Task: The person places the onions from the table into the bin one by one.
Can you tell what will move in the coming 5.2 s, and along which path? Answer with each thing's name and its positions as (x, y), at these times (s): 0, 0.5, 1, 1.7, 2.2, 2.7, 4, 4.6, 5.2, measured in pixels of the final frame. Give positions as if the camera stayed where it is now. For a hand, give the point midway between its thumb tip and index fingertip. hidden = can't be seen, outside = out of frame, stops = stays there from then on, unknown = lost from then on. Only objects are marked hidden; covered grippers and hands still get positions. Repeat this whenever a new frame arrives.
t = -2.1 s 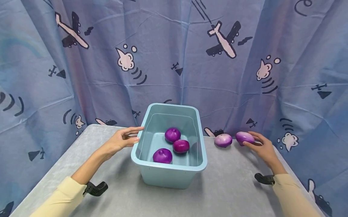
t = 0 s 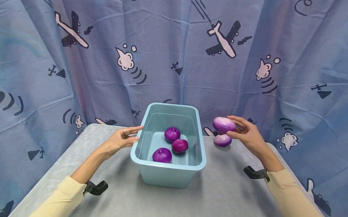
purple onion: (224, 125) (212, 120) (200, 119) (180, 145) (181, 158) stops
right hand: (233, 125) (220, 120) (209, 119) (203, 121) (216, 126) (232, 133) (234, 139) (228, 138) (234, 139)

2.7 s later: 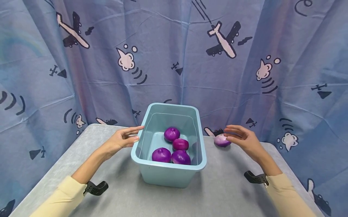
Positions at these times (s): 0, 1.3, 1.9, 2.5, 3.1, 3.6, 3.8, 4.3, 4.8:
pale purple and white onion: (222, 140) (222, 140) (222, 140) (228, 141) (231, 141) (231, 135) (229, 130) (218, 121) (207, 118)
right hand: (232, 133) (234, 139) (229, 138) (235, 139) (238, 138) (239, 133) (236, 128) (227, 119) (216, 117)

